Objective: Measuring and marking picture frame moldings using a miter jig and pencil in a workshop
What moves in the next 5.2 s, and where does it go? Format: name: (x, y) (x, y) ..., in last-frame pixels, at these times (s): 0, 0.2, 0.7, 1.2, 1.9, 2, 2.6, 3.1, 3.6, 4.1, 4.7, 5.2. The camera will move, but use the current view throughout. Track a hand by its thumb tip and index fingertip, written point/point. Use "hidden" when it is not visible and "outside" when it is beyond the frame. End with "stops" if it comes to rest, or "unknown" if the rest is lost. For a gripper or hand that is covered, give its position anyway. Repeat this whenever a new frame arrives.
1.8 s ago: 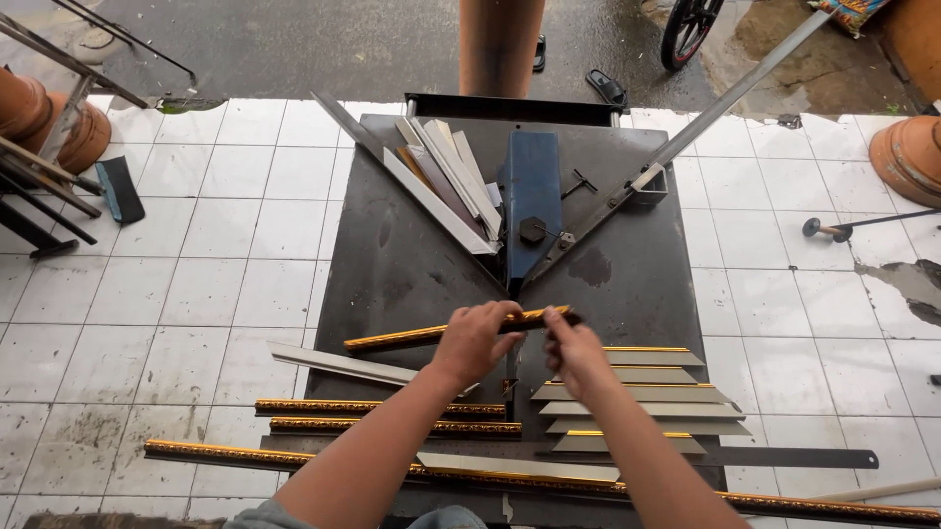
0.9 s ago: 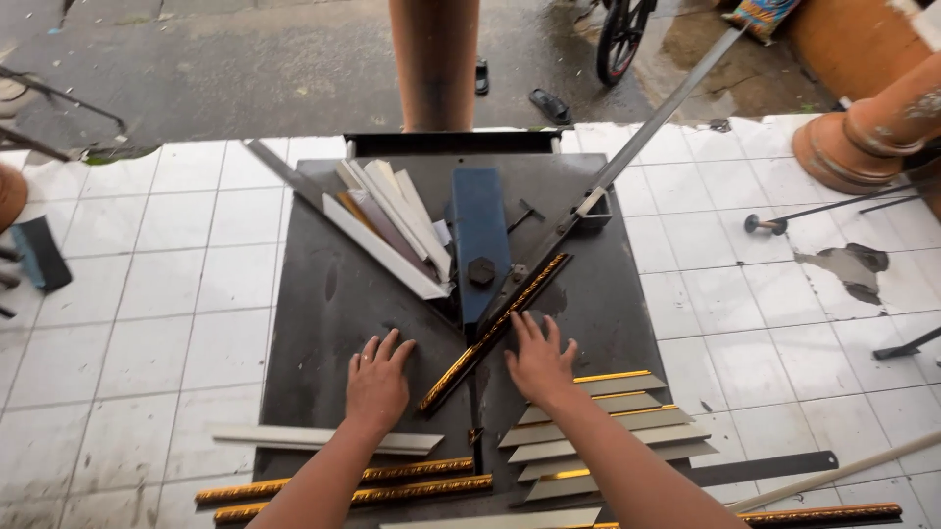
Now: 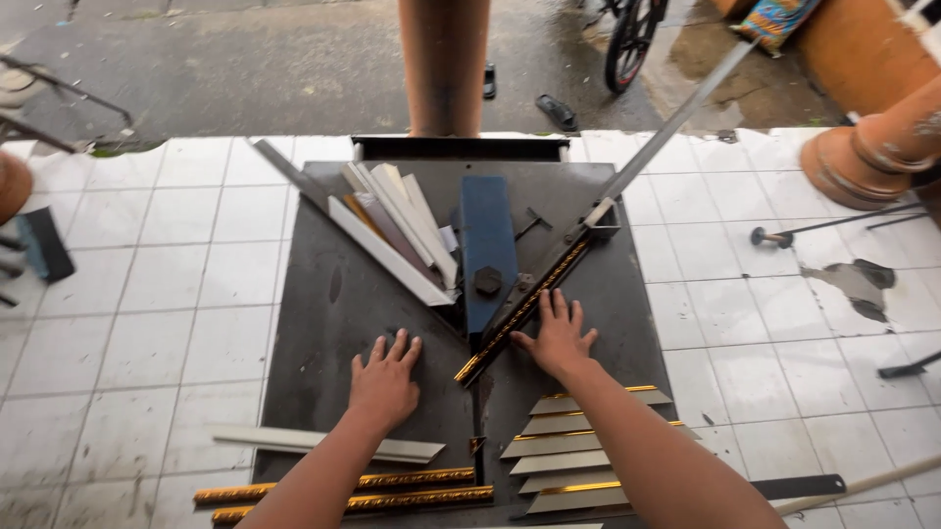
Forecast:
gold ornate molding strip: (528, 306) (530, 304) (521, 287) (532, 290) (539, 327) (540, 328) (515, 362) (337, 428) (392, 413) (587, 457) (606, 475) (606, 475)
white mitered molding strip: (324, 442) (324, 442) (324, 442) (324, 442) (324, 442) (324, 442) (324, 442) (324, 442) (390, 428) (603, 478) (619, 512) (619, 512)
small gold molding offcut: hidden hidden hidden (440, 398) (442, 426) (454, 431) (433, 447) outside (275, 528) (431, 468) (556, 441) (693, 409)
left hand: (409, 385)/(416, 343) (409, 387)/(415, 343) (399, 358)/(412, 317) (401, 378)/(413, 332) (440, 436)/(432, 423) (454, 443)/(444, 434) (434, 458)/(432, 449) (273, 527)/outside (294, 524)/outside (446, 469)/(434, 471) (577, 453)/(555, 440) (681, 408)/(676, 421)
right hand: (516, 334)/(545, 294) (514, 334)/(545, 292) (508, 307)/(537, 269) (510, 322)/(540, 283) (545, 351)/(553, 336) (547, 355)/(556, 336) (508, 382)/(499, 372) (332, 468)/(315, 423) (406, 450)/(403, 435) (636, 489)/(613, 472) (620, 444)/(594, 422) (711, 388)/(702, 383)

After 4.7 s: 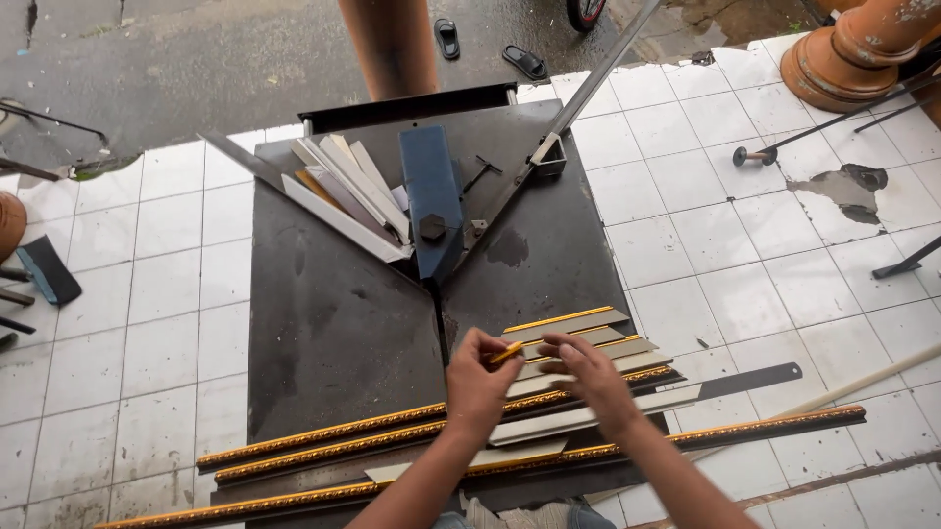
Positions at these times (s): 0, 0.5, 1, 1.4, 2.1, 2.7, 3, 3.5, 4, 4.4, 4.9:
gold ornate molding strip: (331, 435) (331, 435) (331, 435) (331, 435) (331, 435) (316, 437) (313, 400) (323, 313) (331, 288) (349, 257) (355, 257)
small gold molding offcut: (504, 353) (646, 314) (642, 245) hidden hidden hidden hidden hidden hidden hidden hidden
left hand: (522, 360)/(503, 351) (614, 306)/(611, 319) (614, 233)/(642, 268) (582, 254)/(597, 277) (532, 286)/(538, 285) (342, 433)/(355, 427) (314, 432)/(328, 427) (353, 397)/(359, 384) (396, 362)/(380, 315) (405, 351)/(385, 291) (407, 352)/(389, 290)
right hand: (560, 346)/(542, 333) (661, 293)/(650, 288) (654, 236)/(652, 224) (621, 232)/(627, 237) (599, 242)/(588, 237) (423, 418)/(427, 407) (408, 393)/(424, 385) (480, 316)/(489, 301) (497, 314)/(498, 289) stops

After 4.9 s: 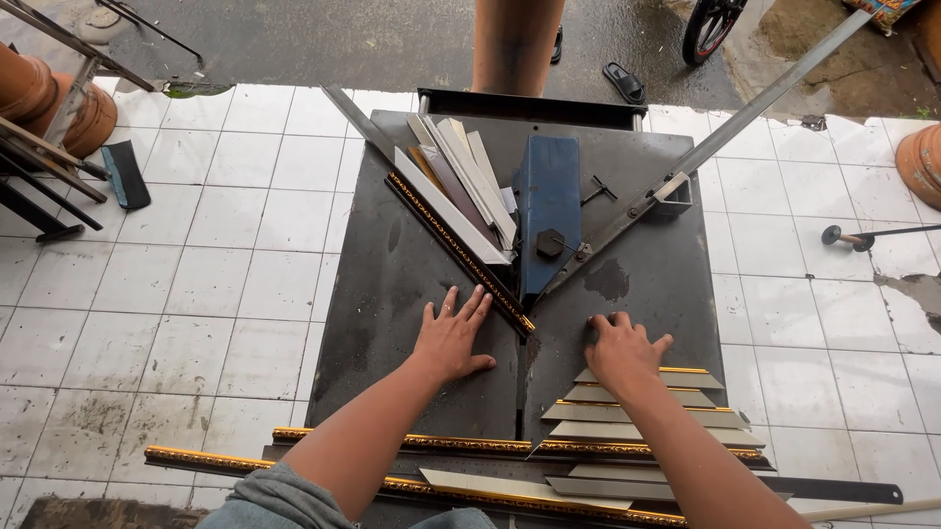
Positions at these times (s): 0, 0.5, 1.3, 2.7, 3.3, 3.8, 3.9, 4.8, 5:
gold ornate molding strip: (460, 253) (461, 251) (457, 232) (457, 256) stops
tiny gold molding scrap: hidden hidden (534, 316) (644, 372) (843, 370) hidden hidden hidden hidden
left hand: (493, 365)/(488, 296) (491, 363)/(488, 297) (487, 344)/(487, 280) (504, 401)/(516, 384) (699, 348)/(700, 347) (687, 334)/(685, 330) (673, 333)/(673, 333) (528, 352)/(563, 396) (441, 381)/(484, 419)
right hand: (593, 345)/(595, 326) (599, 358)/(591, 323) (595, 332)/(585, 305) (660, 359)/(643, 349) (855, 364)/(840, 353) (771, 285)/(753, 301) (771, 293)/(754, 301) (612, 337)/(604, 328) (535, 340)/(543, 331)

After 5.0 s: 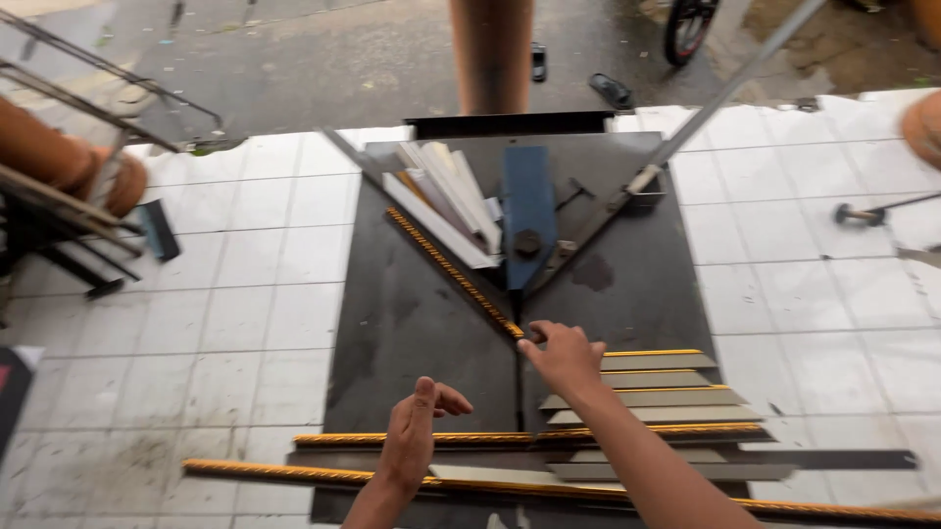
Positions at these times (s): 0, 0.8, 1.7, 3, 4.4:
gold ornate molding strip: (454, 273) (479, 327) (543, 300) (544, 296) (568, 271)
left hand: (423, 378)/(469, 412) (438, 385)/(460, 406) (474, 334)/(479, 326) (458, 322)/(431, 292) (461, 323)/(431, 292)
right hand: (521, 341)/(531, 332) (581, 327)/(568, 316) (544, 322)/(552, 294) (536, 300)/(562, 274) (554, 282)/(588, 246)

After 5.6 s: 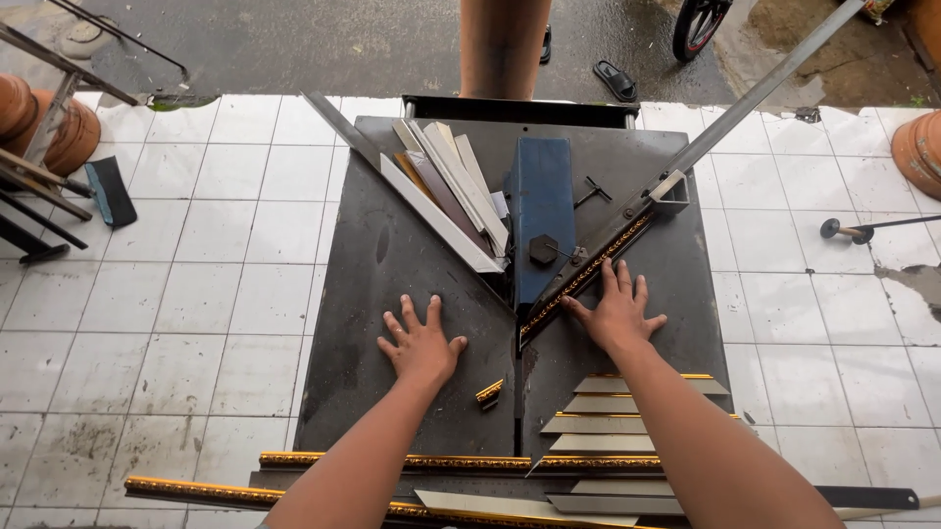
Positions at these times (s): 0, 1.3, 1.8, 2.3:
gold ornate molding strip: (587, 275) (627, 423) (641, 442) (641, 442)
small gold molding offcut: (490, 392) (420, 478) (480, 488) (663, 453)
left hand: (460, 341)/(434, 302) (431, 496)/(416, 502) (475, 522)/(479, 496) (500, 429)/(472, 490)
right hand: (567, 297)/(606, 261) (609, 434)/(597, 431) (519, 486)/(504, 459) (666, 456)/(641, 439)

